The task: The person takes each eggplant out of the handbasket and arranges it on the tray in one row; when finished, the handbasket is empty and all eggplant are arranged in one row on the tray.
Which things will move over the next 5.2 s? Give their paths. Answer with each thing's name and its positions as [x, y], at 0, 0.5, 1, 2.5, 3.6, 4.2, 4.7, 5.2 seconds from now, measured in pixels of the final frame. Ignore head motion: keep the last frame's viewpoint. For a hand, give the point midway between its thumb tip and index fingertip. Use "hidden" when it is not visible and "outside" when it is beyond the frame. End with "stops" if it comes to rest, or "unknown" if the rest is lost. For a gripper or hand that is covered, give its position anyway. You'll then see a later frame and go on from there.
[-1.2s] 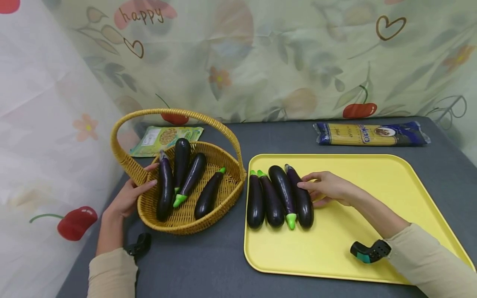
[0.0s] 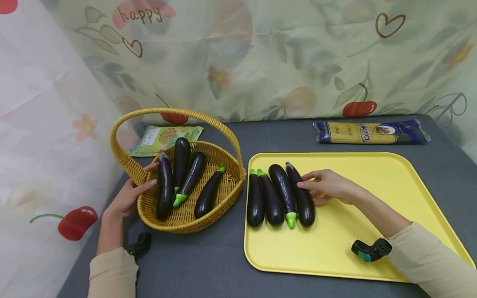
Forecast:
dark eggplant with purple stem: [302, 195] [303, 194] [305, 194] [297, 183] stops
dark eggplant with green stem: [209, 193] [209, 193] [209, 193] [209, 193] [209, 193] [209, 193] [203, 197] [199, 192]
right hand: [297, 181] [298, 181] [298, 180] [305, 166] [226, 178] [205, 171] [209, 166] [210, 166]

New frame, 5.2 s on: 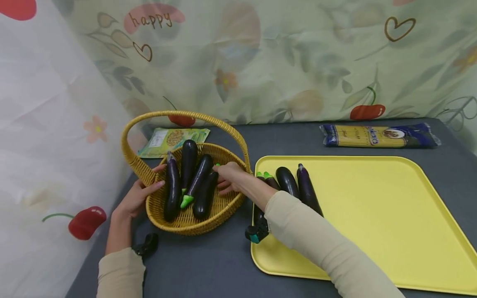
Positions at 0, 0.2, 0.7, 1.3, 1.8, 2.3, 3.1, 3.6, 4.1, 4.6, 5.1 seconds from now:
dark eggplant with green stem: [206, 195] [209, 195] [207, 197] [204, 191] [202, 187] [207, 192] [241, 218] [277, 216] [310, 206] [330, 192] [330, 195]
right hand: [217, 168] [215, 171] [206, 183] [204, 177] [204, 170] [208, 170] [234, 195] [268, 193] [300, 184] [322, 172] [322, 178]

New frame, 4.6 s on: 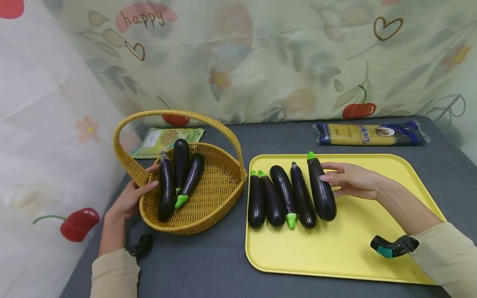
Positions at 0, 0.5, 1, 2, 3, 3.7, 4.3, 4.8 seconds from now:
right hand: [315, 170] [315, 176] [313, 178] [315, 163] [241, 182] [205, 170] [203, 165] [204, 161]

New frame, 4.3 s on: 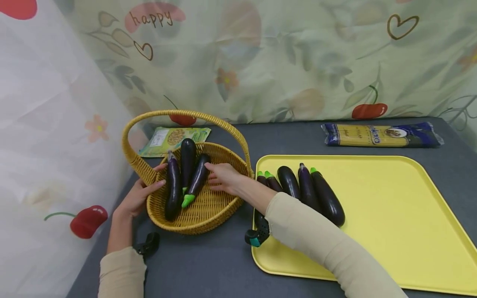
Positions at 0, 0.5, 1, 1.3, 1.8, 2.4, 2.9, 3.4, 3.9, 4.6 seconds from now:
dark eggplant with green stem: [199, 178] [199, 178] [197, 176] [196, 176] [194, 173] [198, 176] [201, 170] [198, 172] [202, 184] [262, 207]
right hand: [210, 165] [210, 160] [203, 163] [202, 164] [201, 162] [203, 162] [204, 158] [202, 157] [206, 166] [259, 186]

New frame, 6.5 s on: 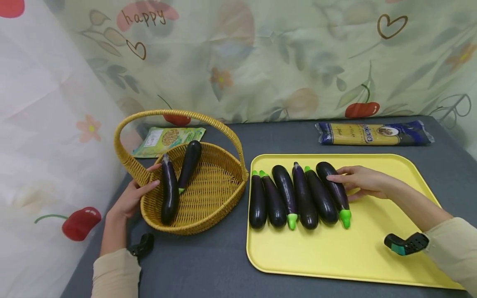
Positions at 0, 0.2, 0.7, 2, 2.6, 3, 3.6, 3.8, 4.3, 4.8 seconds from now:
right hand: [329, 174] [328, 175] [330, 172] [275, 173] [224, 181] [206, 172] [203, 163] [204, 160] [200, 158] [196, 157]

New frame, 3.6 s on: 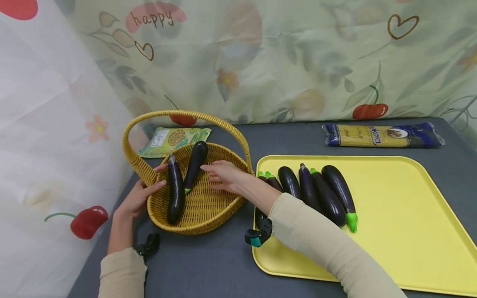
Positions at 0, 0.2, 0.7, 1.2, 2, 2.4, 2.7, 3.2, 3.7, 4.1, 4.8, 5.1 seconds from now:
dark eggplant with green stem: [195, 166] [195, 166] [196, 165] [195, 165] [199, 158] [196, 157] [197, 157] [196, 165] [205, 186] [232, 198] [291, 205] [313, 203]
right hand: [209, 164] [209, 160] [206, 158] [202, 158] [202, 151] [199, 148] [200, 148] [199, 154] [210, 173] [233, 183] [288, 191] [308, 190]

